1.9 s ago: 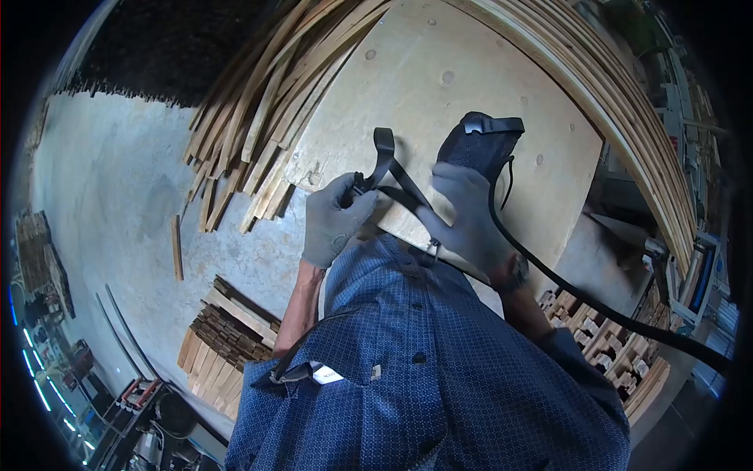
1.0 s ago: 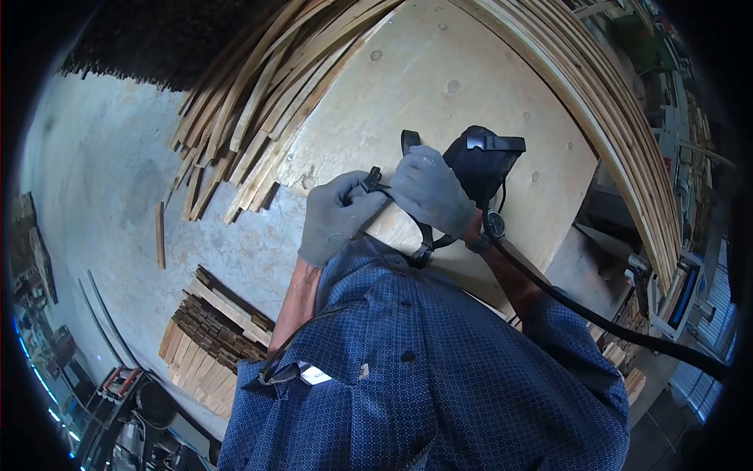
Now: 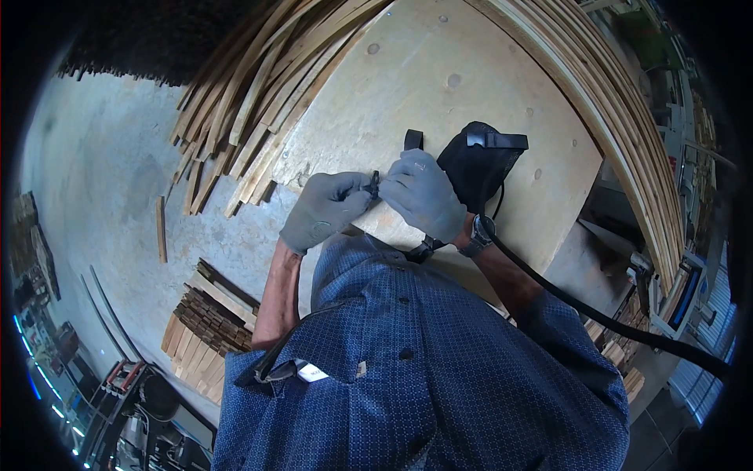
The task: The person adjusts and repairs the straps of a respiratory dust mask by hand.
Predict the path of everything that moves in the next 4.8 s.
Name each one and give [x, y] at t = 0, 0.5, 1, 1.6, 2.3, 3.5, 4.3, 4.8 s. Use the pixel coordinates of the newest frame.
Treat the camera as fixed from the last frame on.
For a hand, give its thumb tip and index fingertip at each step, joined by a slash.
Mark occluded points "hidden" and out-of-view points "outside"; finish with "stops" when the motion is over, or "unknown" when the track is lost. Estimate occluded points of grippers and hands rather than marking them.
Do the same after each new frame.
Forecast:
black mesh pouch-like mask with buckle straps: [476, 162] [479, 160] [482, 159] [484, 159] [471, 182] [464, 192] [479, 170] [472, 177]
left hand: [367, 195]/[371, 187] [376, 196]/[382, 188] [390, 203]/[379, 194] [387, 183]/[383, 172] [347, 162]/[348, 162] [418, 219]/[426, 222] [422, 223]/[427, 229] [418, 226]/[429, 226]
right hand: [389, 196]/[387, 191] [388, 191]/[383, 177] [396, 190]/[400, 178] [398, 186]/[403, 169] [403, 167]/[412, 155] [396, 131]/[409, 118] [379, 153]/[393, 138] [437, 235]/[443, 237]

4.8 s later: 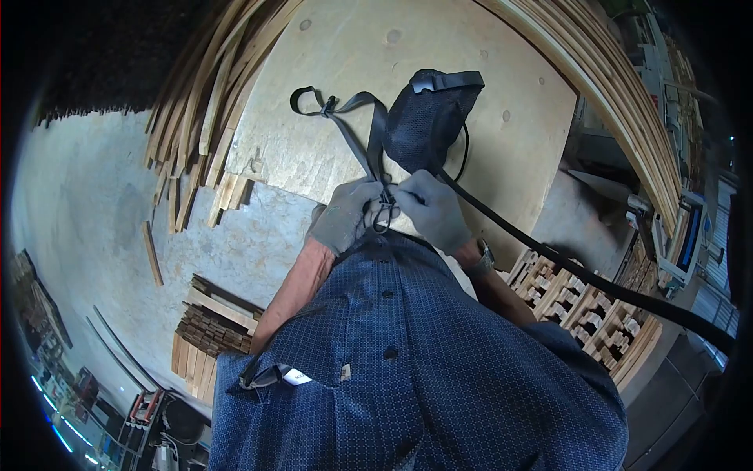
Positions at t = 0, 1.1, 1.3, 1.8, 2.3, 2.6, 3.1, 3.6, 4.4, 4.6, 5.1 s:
left hand: [376, 186]/[390, 184] [397, 210]/[395, 210] [395, 211]/[394, 212] [384, 205]/[390, 203] [388, 199]/[392, 205] [380, 185]/[382, 196] [374, 185]/[382, 179] [377, 178]/[384, 175] [377, 184]/[378, 190] [376, 179]/[376, 185] [370, 177]/[368, 184]
right hand: [398, 191]/[405, 192] [393, 194]/[400, 191] [396, 193]/[402, 193] [405, 200]/[408, 199] [400, 199]/[404, 200] [401, 202]/[402, 202] [405, 206]/[406, 207] [406, 205]/[408, 203] [398, 196]/[409, 195] [401, 194]/[412, 193] [405, 196]/[415, 196]

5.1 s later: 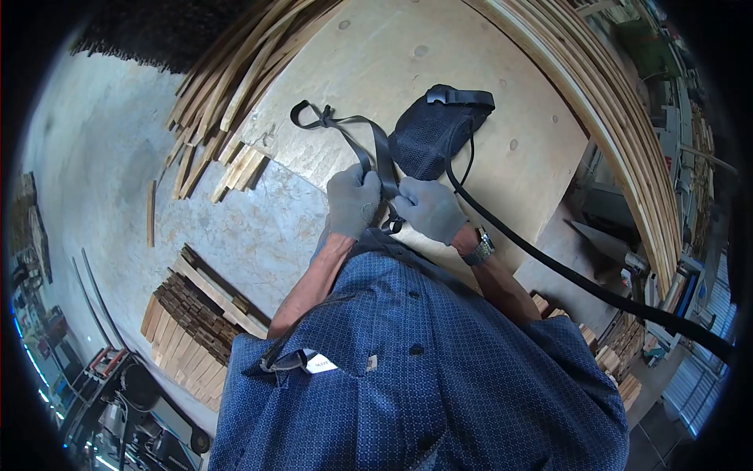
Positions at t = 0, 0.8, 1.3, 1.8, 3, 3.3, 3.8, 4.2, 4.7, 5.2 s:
left hand: [370, 173]/[367, 180] [320, 127]/[311, 130] [331, 132]/[320, 136] [325, 133]/[313, 121] [320, 147]/[326, 138] [380, 198]/[385, 178] [402, 225]/[406, 206] [399, 222]/[402, 205] [395, 213]/[390, 210] [360, 201]/[364, 196]
right hand: [399, 196]/[409, 199] [402, 196]/[412, 199] [404, 196]/[415, 199] [405, 197]/[416, 200] [410, 200]/[421, 207] [410, 199]/[420, 206] [410, 198]/[417, 203] [406, 201]/[413, 205] [407, 204]/[415, 206] [413, 209]/[421, 212]

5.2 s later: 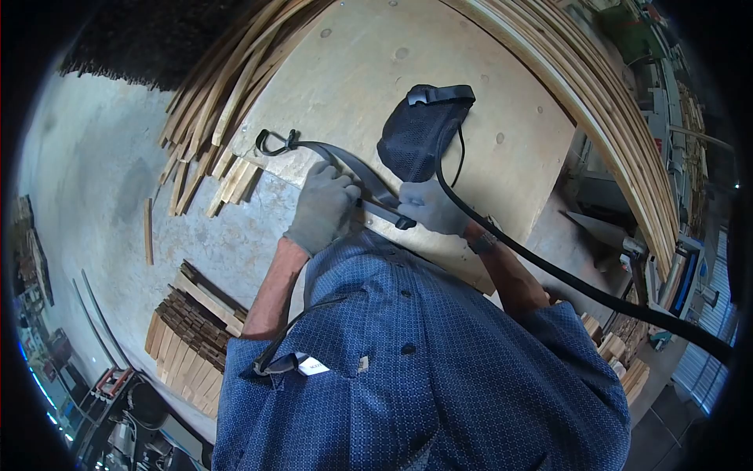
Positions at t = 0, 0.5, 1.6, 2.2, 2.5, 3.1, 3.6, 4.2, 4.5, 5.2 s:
left hand: [351, 203]/[354, 198] [339, 200]/[335, 194] [286, 127]/[278, 141] [240, 113]/[250, 124] [233, 121]/[238, 131] [227, 146]/[234, 152] [222, 196]/[226, 195] [236, 140]/[240, 154] [280, 114]/[277, 124] [401, 207]/[392, 224]
right hand: [403, 208]/[411, 211] [401, 207]/[404, 204] [406, 228]/[406, 214] [405, 215]/[413, 216] [409, 214]/[415, 215] [429, 216]/[429, 212] [437, 212]/[437, 209] [428, 217]/[429, 214] [431, 217]/[434, 213] [429, 232]/[429, 225]

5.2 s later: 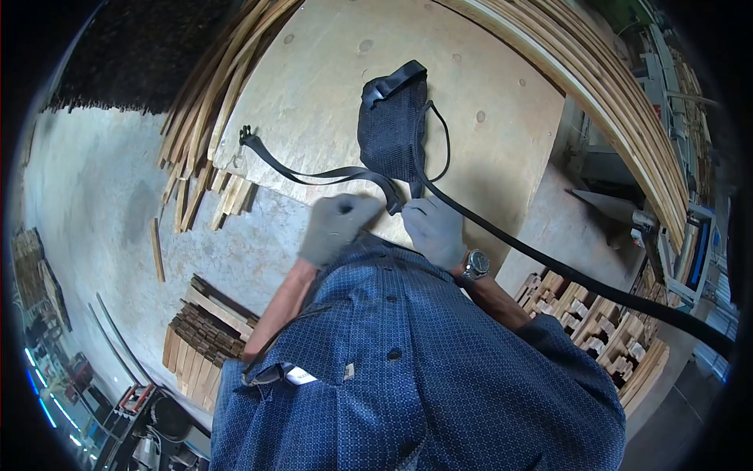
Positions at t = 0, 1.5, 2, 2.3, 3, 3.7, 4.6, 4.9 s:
left hand: [372, 200]/[367, 218] [381, 198]/[380, 205] [387, 206]/[395, 210] [390, 210]/[392, 212] [396, 216]/[389, 205] [401, 214]/[390, 203] [403, 223]/[394, 214] [403, 224]/[394, 214]
right hand: [410, 222]/[408, 215] [409, 208]/[410, 207] [409, 215]/[411, 213] [407, 214]/[408, 214] [383, 187]/[384, 173] [391, 190]/[399, 180] [390, 204]/[398, 197] [387, 202]/[396, 195]

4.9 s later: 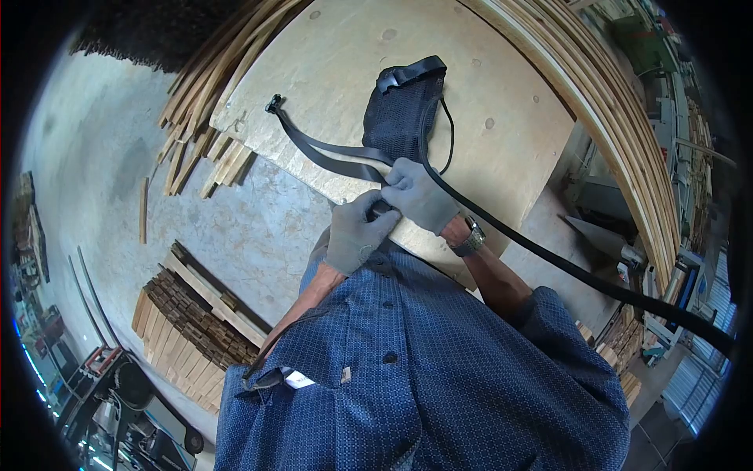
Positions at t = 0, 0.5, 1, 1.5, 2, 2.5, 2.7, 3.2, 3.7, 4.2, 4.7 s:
left hand: [396, 213]/[388, 202] [395, 215]/[387, 204] [394, 210]/[380, 205] [373, 195]/[380, 204] [382, 215]/[381, 209] [380, 232]/[379, 222] [385, 221]/[386, 220] [390, 227]/[391, 237] [390, 235]/[389, 244] [394, 247]/[387, 254] [377, 239]/[365, 236]
right hand: [384, 189]/[393, 183] [385, 190]/[393, 185] [388, 194]/[398, 191] [409, 199]/[413, 201] [395, 200]/[393, 198] [393, 203]/[396, 191] [398, 198]/[401, 193] [397, 195]/[403, 193] [403, 195]/[408, 196] [403, 190]/[405, 193] [416, 189]/[412, 186]

